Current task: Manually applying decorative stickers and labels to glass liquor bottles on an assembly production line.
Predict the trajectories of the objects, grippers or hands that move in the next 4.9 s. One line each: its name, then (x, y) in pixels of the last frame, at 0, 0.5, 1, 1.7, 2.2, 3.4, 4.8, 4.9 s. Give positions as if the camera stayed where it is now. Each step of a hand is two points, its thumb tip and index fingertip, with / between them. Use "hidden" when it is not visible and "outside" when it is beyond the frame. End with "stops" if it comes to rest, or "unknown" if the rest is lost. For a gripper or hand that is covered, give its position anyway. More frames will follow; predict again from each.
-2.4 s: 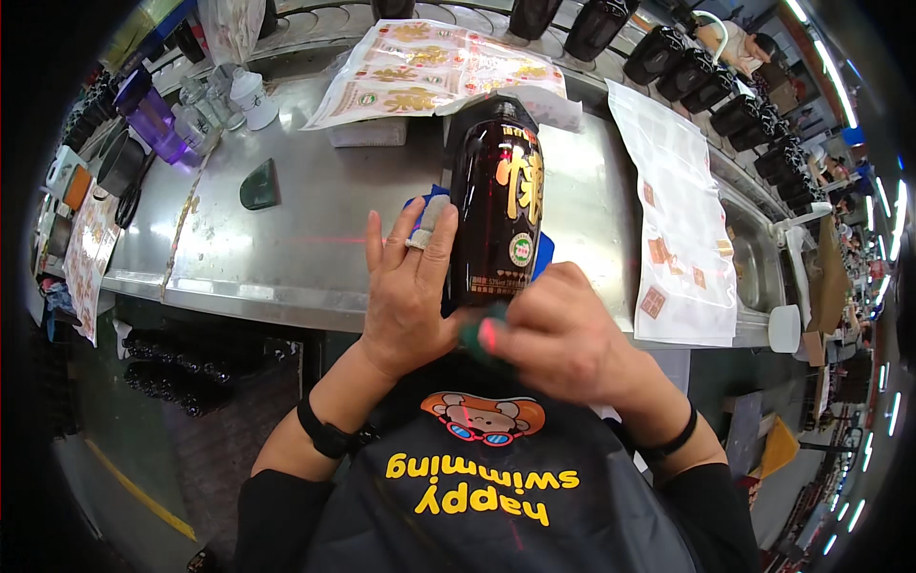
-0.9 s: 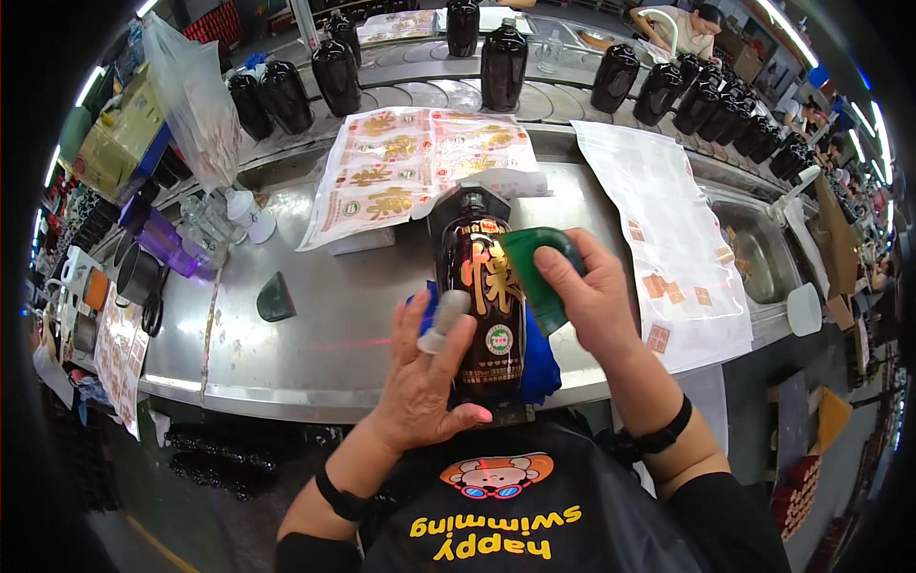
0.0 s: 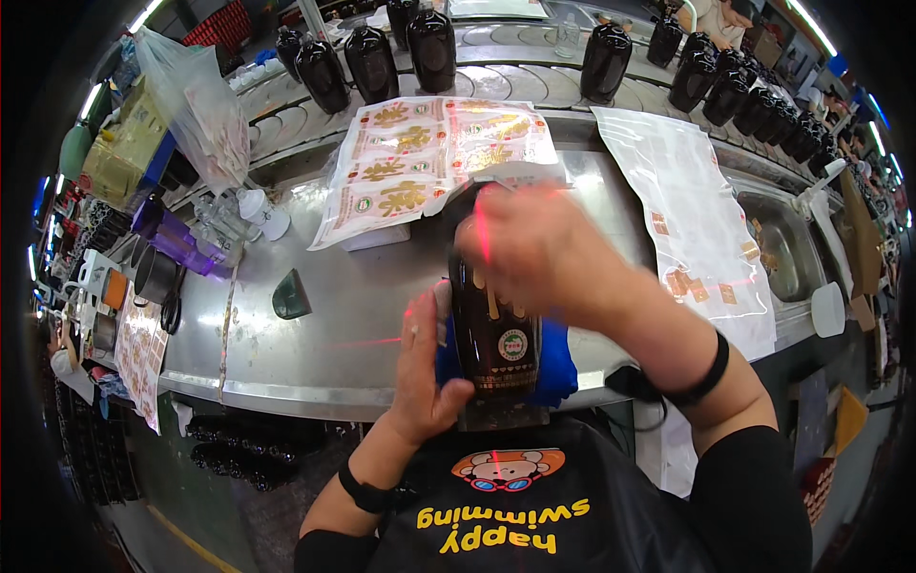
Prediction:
dark glass liquor bottle: (497, 312) (481, 298) (493, 295) (485, 296) (511, 293) (519, 301) stops
green plastic squeegee: (548, 349) (542, 395) hidden hidden hidden hidden hidden hidden
small square gold decal: hidden hidden hidden hidden hidden (537, 300) (519, 276) (519, 276)
left hand: (476, 382)/(426, 287) (501, 388)/(436, 298) (510, 379)/(446, 290) (499, 386)/(440, 303) (491, 383)/(473, 313) (499, 322)/(497, 312) (510, 267)/(473, 228) (509, 265)/(473, 227)
right hand: (475, 262)/(491, 252) (560, 418)/(565, 395) (760, 292)/(749, 277) (758, 230)/(764, 232) (694, 212)/(695, 209) (561, 290)/(571, 287) (528, 272)/(557, 261) (528, 274)/(557, 262)

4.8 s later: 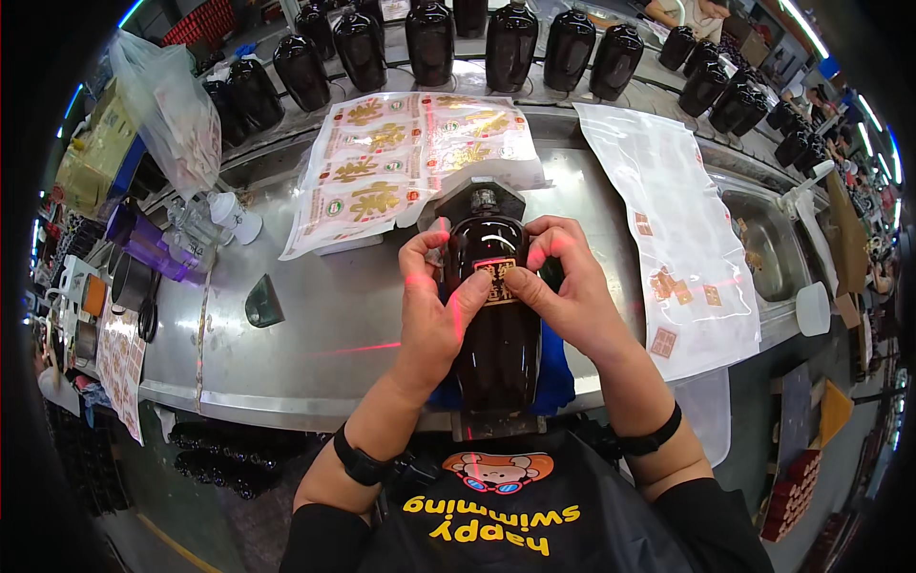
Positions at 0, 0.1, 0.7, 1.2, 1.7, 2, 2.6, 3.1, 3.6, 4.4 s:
green plastic squeegee: hidden hidden hidden hidden hidden (537, 231) (501, 334) (526, 346) (476, 224) (614, 109)
left hand: (486, 273)/(447, 232) (485, 272)/(447, 231) (480, 276)/(444, 232) (482, 279)/(449, 230) (483, 281)/(449, 231) (487, 274)/(448, 229) (443, 289)/(435, 243) (481, 290)/(447, 234) (442, 285)/(423, 238) (436, 272)/(445, 243)
right hand: (504, 279)/(535, 266) (505, 281)/(535, 267) (506, 289)/(535, 271) (501, 292)/(534, 268) (502, 294)/(531, 266) (535, 251)/(535, 199) (501, 325)/(483, 303) (523, 353)/(519, 327) (492, 242)/(495, 230) (617, 106)/(588, 82)

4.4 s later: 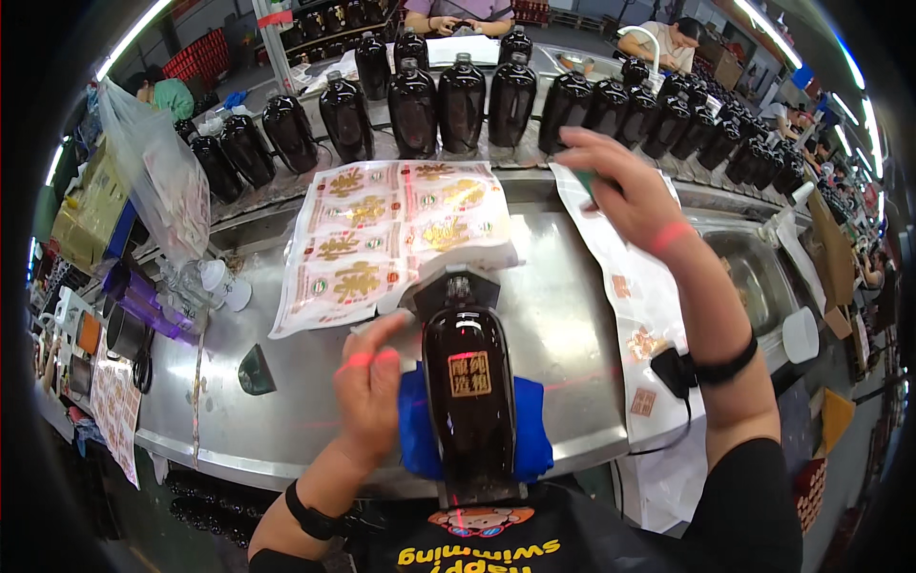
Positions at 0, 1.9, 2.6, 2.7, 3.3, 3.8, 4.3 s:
dark glass liquor bottle: (469, 394) (586, 165) hidden hidden hidden hidden hidden
dark glass liquor bottle: hidden (253, 530) (468, 417) (464, 397) (430, 377) (407, 372) (367, 381)
green plastic squeegee: (587, 182) hidden (532, 376) (521, 383) hidden hidden hidden
left hand: (415, 361)/(424, 329) (269, 535)/(262, 544) (441, 384)/(475, 365) (427, 359)/(470, 350) (398, 344)/(427, 323) (374, 335)/(413, 319) (311, 350)/(373, 337)
right hand: (589, 177)/(560, 155) (663, 40)/(655, 23) (496, 298)/(474, 305) (491, 306)/(470, 313) (649, 349)/(638, 323) (764, 350)/(758, 330) (757, 313)/(748, 307)

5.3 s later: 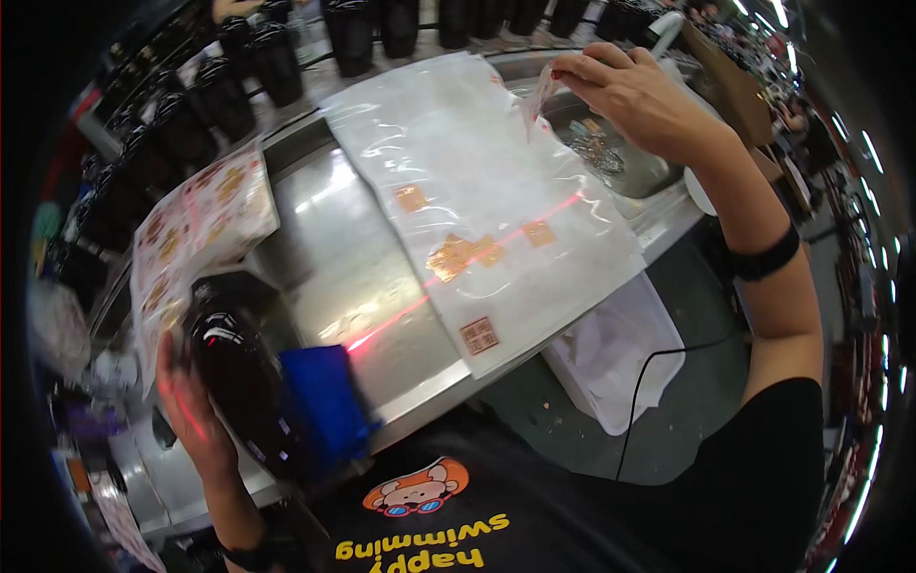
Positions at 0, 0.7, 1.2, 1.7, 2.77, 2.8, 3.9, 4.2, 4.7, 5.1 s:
dark glass liquor bottle: (250, 387) (266, 415) (266, 415) (266, 415) (257, 382) (258, 384) (246, 391) (233, 392) stops
green plastic squeegee: hidden hidden (206, 353) (262, 415) (254, 386) (252, 392) (249, 293) (256, 293) (262, 297) (248, 308)
large gold character decal: (540, 103) (211, 371) (176, 380) (215, 429) (242, 428) (241, 432) (254, 375) (257, 383) (257, 382) (247, 386)
left hand: (175, 379)/(168, 336) (196, 360)/(192, 348) (180, 394)/(167, 400) (192, 409)/(186, 398) (324, 437)/(224, 405) (323, 437)/(224, 409) (283, 429)/(243, 377) (271, 432)/(229, 377) (275, 422)/(227, 360) (277, 429)/(210, 363)
right hand: (594, 98)/(563, 76) (236, 361)/(203, 292) (180, 382)/(187, 357) (195, 412)/(202, 379) (256, 420)/(264, 412) (255, 425)/(262, 417) (223, 320)/(239, 308) (235, 320)/(244, 305) (239, 315)/(248, 306) (221, 325)/(233, 315)

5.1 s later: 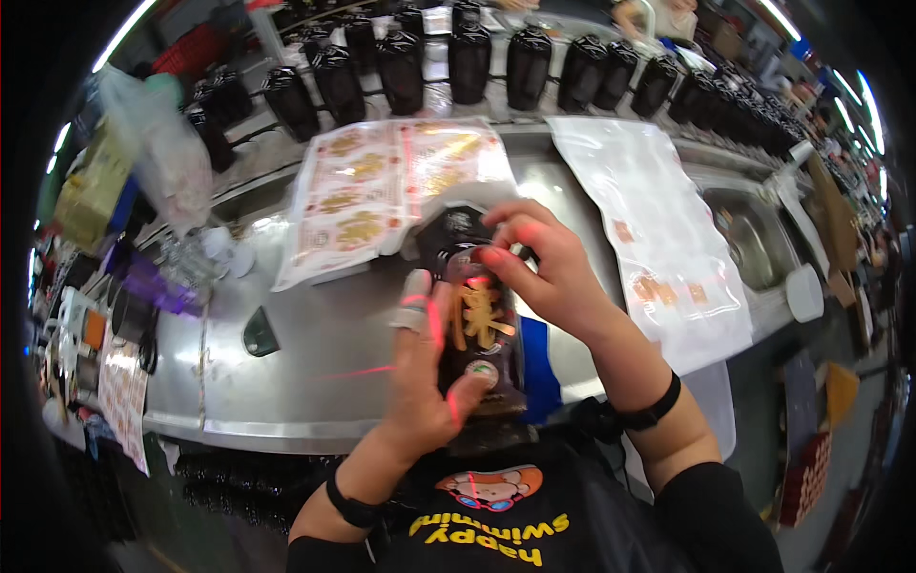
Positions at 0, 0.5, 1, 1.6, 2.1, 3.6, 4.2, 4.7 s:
dark glass liquor bottle: (477, 318) (483, 325) (475, 325) (469, 341) (474, 327) stops
green plastic squeegee: (524, 254) hidden hidden (630, 209) (512, 238) hidden (545, 269) (546, 265)
large gold character decal: (481, 322) (639, 201) (646, 193) (538, 323) (481, 325) (479, 328) (474, 324) (473, 322)
left hand: (491, 374)/(438, 286) (449, 373)/(410, 289) (466, 373)/(416, 290) (400, 366)/(385, 302) (488, 369)/(465, 307) (480, 342)/(453, 273) (444, 259)/(452, 237) (451, 250)/(463, 242)
right hand: (483, 256)/(497, 254) (649, 166)/(659, 171) (648, 172)/(657, 171) (566, 236)/(586, 227) (477, 249)/(493, 244) (499, 320)/(486, 260) (531, 237)/(517, 230) (528, 244)/(510, 231)

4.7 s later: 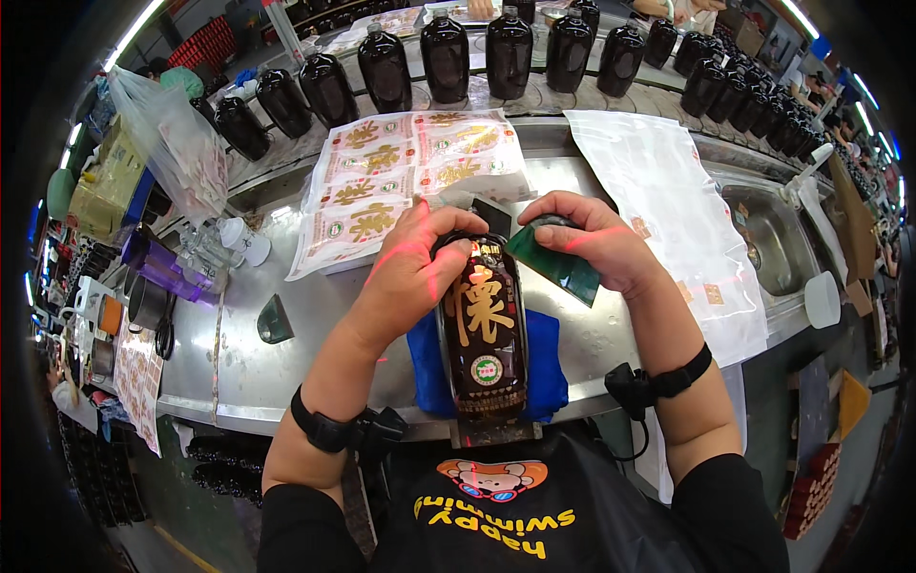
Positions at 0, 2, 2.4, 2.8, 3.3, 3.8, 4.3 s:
green plastic squeegee: (555, 259) (713, 212) (709, 207) (699, 197) (567, 210) (537, 231) (539, 234)
large gold character decal: (481, 315) (655, 197) (670, 221) (632, 234) (498, 313) (488, 308) (485, 311)
left hand: (459, 242)/(472, 234) (493, 405)/(473, 350) (494, 409)/(439, 331) (502, 406)/(439, 326) (470, 407)/(430, 314) (498, 379)/(483, 308) (495, 380)/(479, 304)
right hand: (537, 238)/(521, 224) (679, 163)/(683, 170) (684, 193)/(687, 192) (666, 204)/(680, 200) (516, 225)/(524, 222) (500, 240)/(511, 239) (502, 242)/(513, 240)

